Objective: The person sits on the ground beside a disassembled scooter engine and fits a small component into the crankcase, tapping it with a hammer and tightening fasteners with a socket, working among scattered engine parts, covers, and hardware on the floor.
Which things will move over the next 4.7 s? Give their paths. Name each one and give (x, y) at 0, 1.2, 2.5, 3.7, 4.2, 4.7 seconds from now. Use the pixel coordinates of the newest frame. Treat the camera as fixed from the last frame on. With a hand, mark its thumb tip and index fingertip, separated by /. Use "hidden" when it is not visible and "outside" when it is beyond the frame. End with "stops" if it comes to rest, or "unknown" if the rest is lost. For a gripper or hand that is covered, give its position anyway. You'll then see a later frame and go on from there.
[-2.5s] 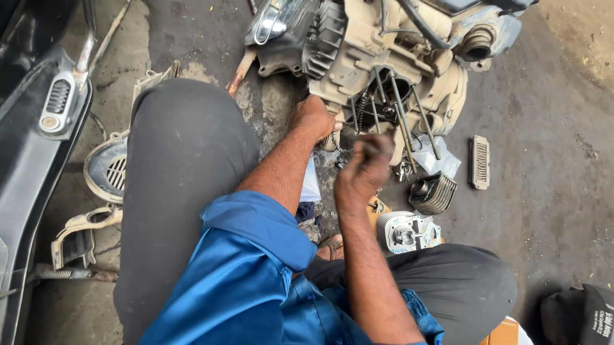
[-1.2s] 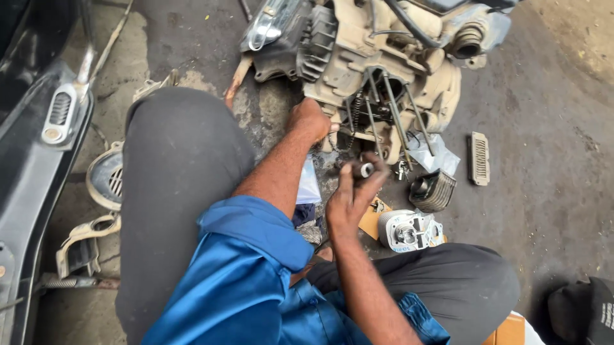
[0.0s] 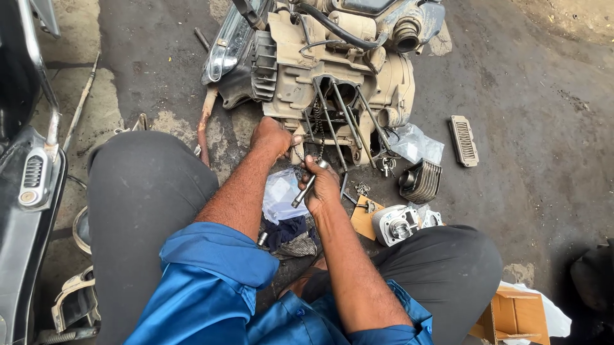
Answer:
chrome socket wrench: (308, 186) (309, 152) hidden (374, 272) stops
metal timing chain: (318, 120) (318, 120) (318, 120) (326, 144) stops
left hand: (299, 139)/(287, 135) (295, 135)/(281, 126) (303, 136)/(293, 133) (308, 142)/(297, 142) stops
right hand: (308, 156)/(312, 161) (311, 148)/(320, 141) (307, 214)/(315, 212) (309, 156)/(313, 160) (313, 156)/(314, 161) (315, 155)/(314, 156)

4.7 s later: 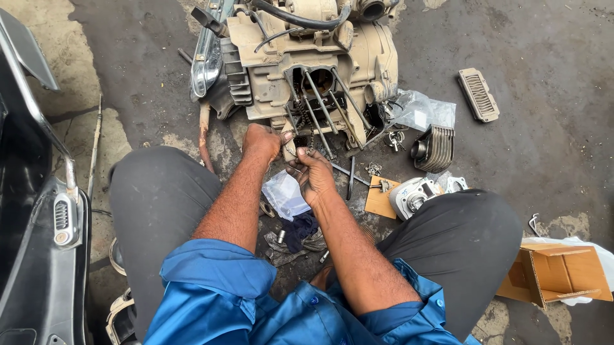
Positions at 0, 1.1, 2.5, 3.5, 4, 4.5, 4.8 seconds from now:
left hand: (292, 136)/(281, 142) (292, 136)/(279, 142) (288, 136)/(279, 140) (293, 132)/(284, 139) (290, 132)/(279, 132) (287, 133)/(275, 135) (271, 147)/(263, 151)
right hand: (300, 149)/(300, 150) (297, 150)/(297, 153) (357, 135)/(359, 135) (521, 130)/(533, 125) (563, 141)/(579, 138) (384, 170)/(386, 166) outside

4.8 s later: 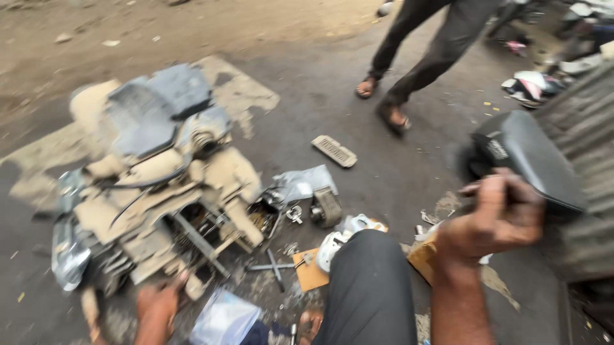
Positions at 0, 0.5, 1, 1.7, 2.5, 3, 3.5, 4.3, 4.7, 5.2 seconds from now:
ball-peen hammer: hidden (436, 53) (357, 105) (254, 266) (249, 266) (249, 267) (251, 266) (260, 267) (268, 320) (281, 331)
left hand: (185, 274)/(179, 282) (181, 264)/(176, 273) (211, 246)/(204, 255) (215, 248)/(204, 260) (215, 249)/(202, 260) (214, 249)/(204, 261) (213, 249)/(202, 261) (212, 250)/(201, 262) (210, 255)/(199, 266) (204, 250)/(195, 261)
right hand: (492, 182)/(493, 181) (467, 106)/(469, 63) (359, 140)/(349, 114) (253, 276)/(260, 259) (251, 271)/(257, 258) (250, 275)/(255, 260) (248, 272)/(254, 258) (251, 274)/(258, 259) (263, 330)/(264, 317) (287, 341)/(274, 333)

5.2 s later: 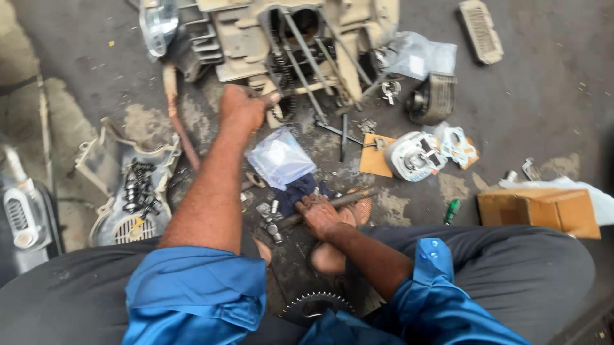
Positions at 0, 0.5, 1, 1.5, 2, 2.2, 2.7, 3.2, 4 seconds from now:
ball-peen hammer: (307, 213) (299, 227) stops
metal timing chain: (284, 84) (284, 84) (284, 84) (287, 96) (282, 92) (288, 95) (287, 117) (293, 113) (296, 96)
left hand: (276, 99)/(260, 105) (267, 97)/(252, 103) (275, 98)/(259, 102) (281, 97)/(258, 101) (286, 98)/(261, 102) (275, 99)/(263, 107) (302, 146)/(297, 143) (297, 144)/(293, 149) (255, 117)/(253, 108)
right hand: (307, 223)/(299, 210) (326, 187)/(328, 181) (322, 177)/(324, 175) (287, 125)/(292, 115) (285, 124)/(289, 119) (292, 119)/(297, 115) (302, 129)/(301, 127) (297, 131)/(297, 131) (294, 118)/(289, 109)

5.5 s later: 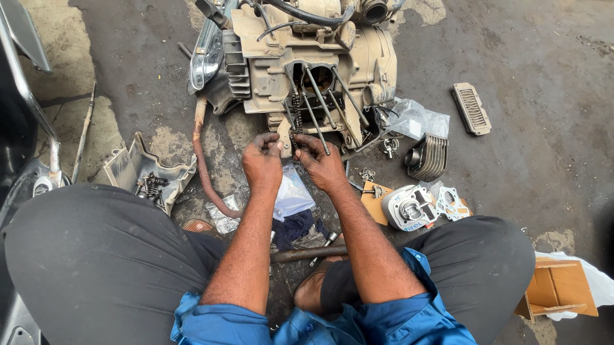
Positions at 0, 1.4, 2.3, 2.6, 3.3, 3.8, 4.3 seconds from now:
metal timing chain: (296, 125) (291, 145) stops
left hand: (281, 144)/(279, 139) (284, 133)/(280, 131) (284, 132)/(280, 132) (282, 132)/(281, 135) (280, 132)/(279, 133) (273, 128)/(274, 133) (282, 132)/(274, 134)
right hand: (295, 153)/(296, 138) (301, 145)/(305, 142) (303, 149)/(305, 147) stops

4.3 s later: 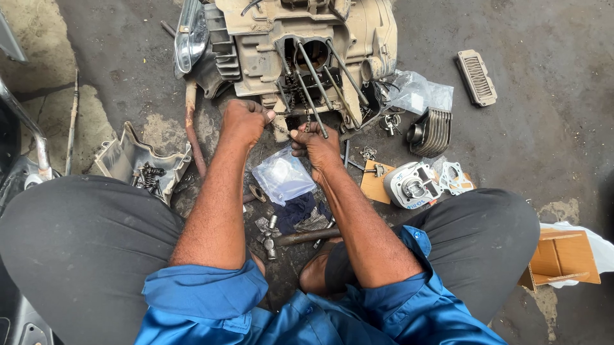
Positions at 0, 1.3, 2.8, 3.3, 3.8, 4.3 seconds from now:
left hand: (274, 115)/(267, 117) (270, 111)/(275, 116) (273, 113)/(275, 118) (282, 114)/(280, 116) stops
right hand: (294, 132)/(301, 131) (293, 132)/(301, 130) (294, 133)/(304, 131) (321, 122)/(306, 128) (315, 124)/(305, 129) (311, 127)/(306, 130)

